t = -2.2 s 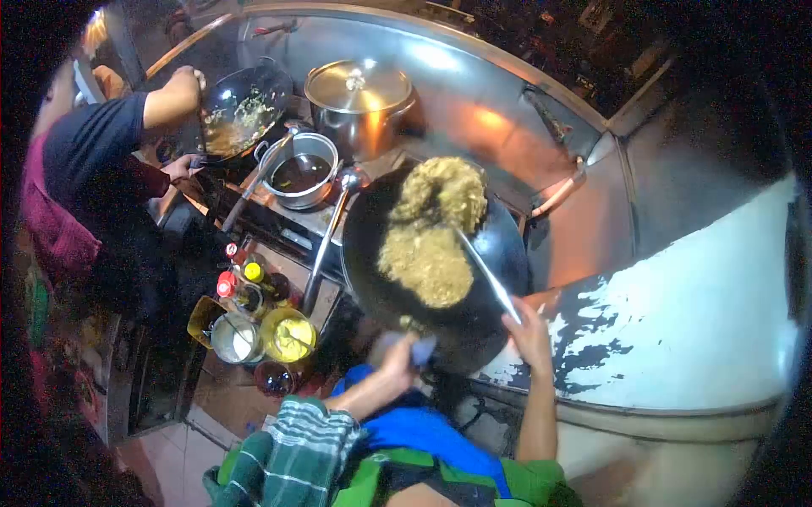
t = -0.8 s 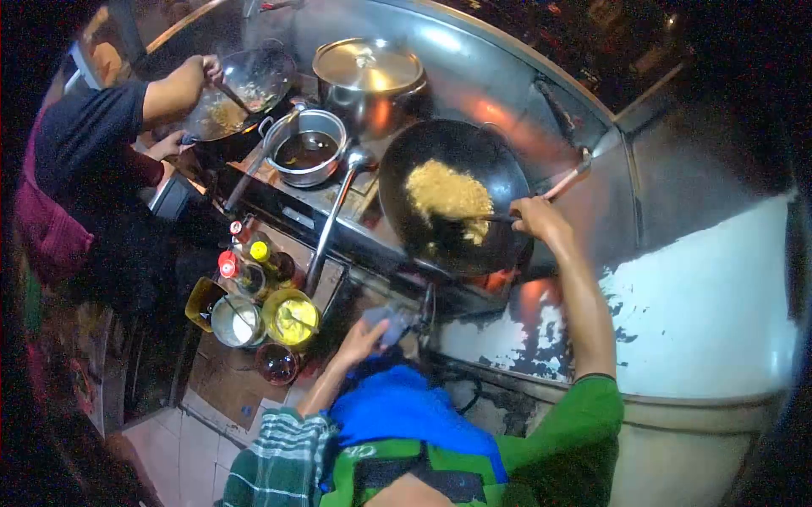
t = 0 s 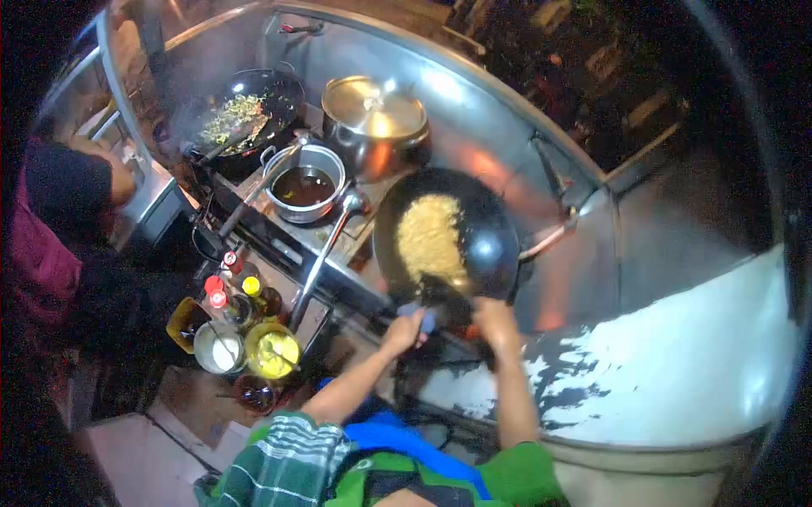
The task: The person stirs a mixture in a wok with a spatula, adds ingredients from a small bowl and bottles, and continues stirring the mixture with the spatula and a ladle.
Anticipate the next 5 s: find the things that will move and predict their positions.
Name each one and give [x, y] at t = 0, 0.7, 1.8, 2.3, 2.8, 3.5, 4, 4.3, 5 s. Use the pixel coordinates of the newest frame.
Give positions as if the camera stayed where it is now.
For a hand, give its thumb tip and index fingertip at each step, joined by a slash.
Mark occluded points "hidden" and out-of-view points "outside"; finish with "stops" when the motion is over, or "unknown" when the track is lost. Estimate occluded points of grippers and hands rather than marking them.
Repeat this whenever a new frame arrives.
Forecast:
large black wok: [447, 243] [445, 238] [447, 245] [448, 251] [448, 251] [449, 250] [454, 267] [465, 267] [456, 252]
long metal spatula: [457, 294] [452, 286] [456, 252] [448, 302] [452, 264] [476, 279] [457, 288] [476, 302] [498, 298]
small blue-grey cloth: [417, 318] [413, 312] [414, 313] [362, 372] [347, 362] [408, 304] [416, 321] [466, 379] [411, 306]
left hand: [421, 309]/[421, 334] [413, 306]/[410, 332] [415, 305]/[418, 323] [364, 371]/[364, 371] [351, 366]/[347, 354] [409, 299]/[407, 314] [416, 310]/[426, 318] [472, 377]/[462, 378] [417, 301]/[406, 313]
right hand: [488, 308]/[487, 304] [473, 320]/[474, 314] [458, 293]/[460, 295] [457, 346]/[461, 346] [491, 280]/[487, 266] [505, 286]/[501, 281] [500, 307]/[494, 292] [522, 302]/[515, 290] [529, 287]/[528, 291]

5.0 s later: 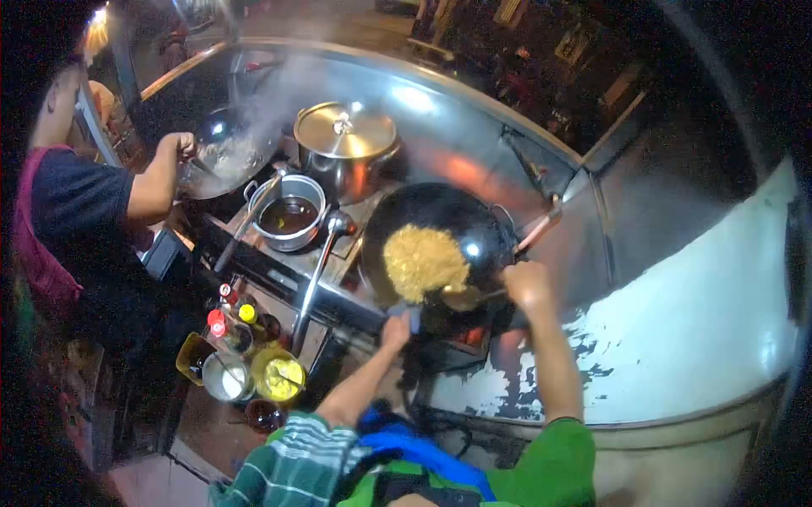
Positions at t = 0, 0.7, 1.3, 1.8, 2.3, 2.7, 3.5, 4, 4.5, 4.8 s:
large black wok: [438, 256] [446, 268] [441, 285] [429, 300] [415, 317] [415, 304] [430, 251] [423, 247] stops
long metal spatula: [485, 294] [461, 307] [444, 300] [463, 306] [475, 323] [455, 299] [453, 287] [447, 262] [451, 295] [440, 261]
small blue-grey cloth: [406, 316] [399, 320] [405, 347] [398, 381] [387, 410] [387, 399] [399, 319] stops
left hand: [410, 310]/[402, 323] [401, 312]/[399, 315] [408, 338]/[412, 344] [401, 372]/[406, 371] [397, 394]/[398, 388] [396, 384]/[400, 380] [406, 316]/[400, 326] [405, 315]/[394, 333] [397, 313]/[394, 330] [400, 312]/[397, 337]
right hand: [513, 278]/[514, 283] [477, 330]/[476, 331] [480, 318]/[471, 306] [499, 330]/[494, 314] [522, 347]/[519, 336] [495, 340]/[498, 322] [475, 297]/[477, 302] [475, 295]/[479, 284] [476, 322]/[480, 319] [469, 295]/[472, 284]

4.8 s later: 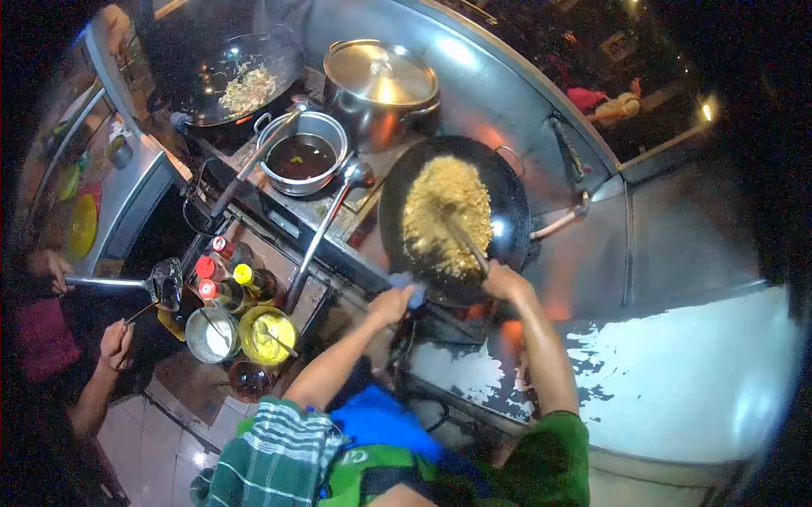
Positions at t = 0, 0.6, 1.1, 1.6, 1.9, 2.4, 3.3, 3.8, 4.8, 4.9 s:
large black wok: [454, 219] [452, 219] [455, 223] [463, 235] [463, 235] [463, 235] [463, 235] [463, 230] [451, 256] [431, 286]
long metal spatula: [464, 238] [461, 268] [461, 238] [442, 290] [496, 296] [501, 287] [521, 256] [490, 265] [472, 275] [491, 290]
small blue-grey cloth: [407, 289] [409, 290] [409, 287] [371, 342] [362, 342] [351, 348] [403, 310] [411, 294] [404, 322] [383, 371]
left hand: [412, 286]/[403, 311] [411, 283]/[402, 306] [411, 288]/[405, 308] [373, 351]/[374, 351] [366, 355]/[362, 344] [353, 357]/[350, 340] [400, 319]/[395, 317] [417, 290]/[412, 311] [420, 323]/[422, 328] [398, 362]/[403, 359]
right hand: [489, 282]/[493, 270] [475, 300]/[477, 297] [464, 280]/[466, 272] [450, 336]/[451, 343] [532, 310]/[529, 298] [531, 286]/[531, 279] [545, 278]/[538, 269] [501, 293]/[507, 286] [508, 302]/[505, 284] [531, 325]/[528, 308]

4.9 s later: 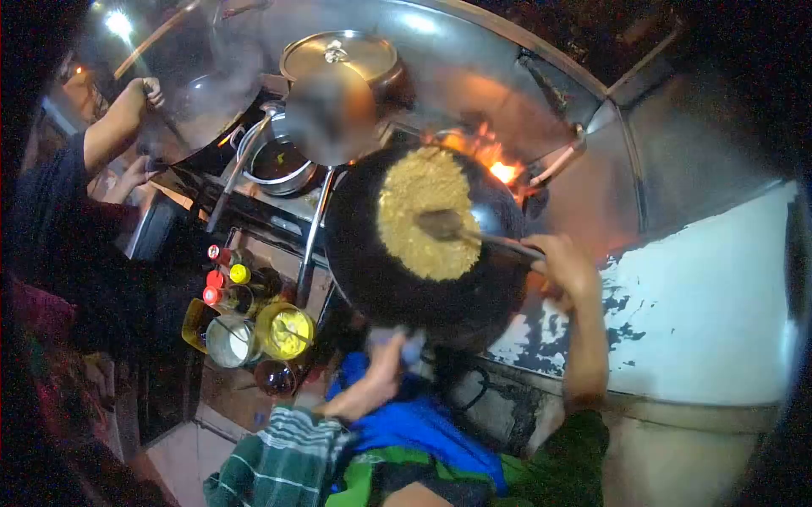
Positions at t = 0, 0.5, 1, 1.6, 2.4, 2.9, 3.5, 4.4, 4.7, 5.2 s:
large black wok: [425, 247] [422, 256] [434, 228] [446, 190] stops
long metal spatula: [482, 237] [505, 282] [481, 244] [472, 243] [502, 249] [452, 242] [409, 253] stops
small blue-grey cloth: [397, 345] [403, 356] [415, 319] [414, 269] stops
metal spoon: [293, 332] [293, 332] [293, 332] [293, 332] [293, 332] [293, 332] [295, 334] [313, 315] [392, 233] [348, 271]
left hand: [406, 331]/[413, 328] [409, 345]/[419, 347] [422, 306]/[428, 308] [426, 289]/[420, 292] [333, 400]/[334, 398] [314, 417]/[316, 416] [312, 436]/[316, 435] [308, 440]/[312, 439] [305, 435]/[307, 433] [312, 427]/[312, 425]
right hand: [536, 268]/[529, 249] [561, 308]/[553, 292] [516, 308]/[521, 290] [519, 276]/[516, 257] [562, 242]/[550, 225] [499, 260]/[492, 244] [300, 352]/[294, 339] [326, 299]/[320, 299] [440, 236]/[429, 233] [363, 276]/[359, 273]

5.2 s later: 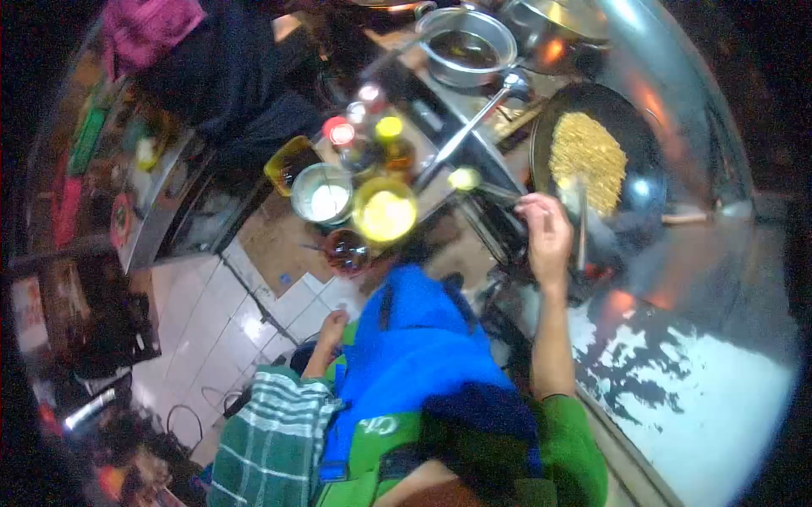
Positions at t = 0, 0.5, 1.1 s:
long metal spatula: [582, 222] [582, 228] [621, 206]
metal spoon: [486, 189] [394, 217] [394, 217]
left hand: [346, 316]/[345, 314] [352, 306]/[353, 304] [379, 291]/[383, 285]
right hand: [531, 204]/[525, 199] [568, 278]/[585, 254] [630, 269]/[621, 264]

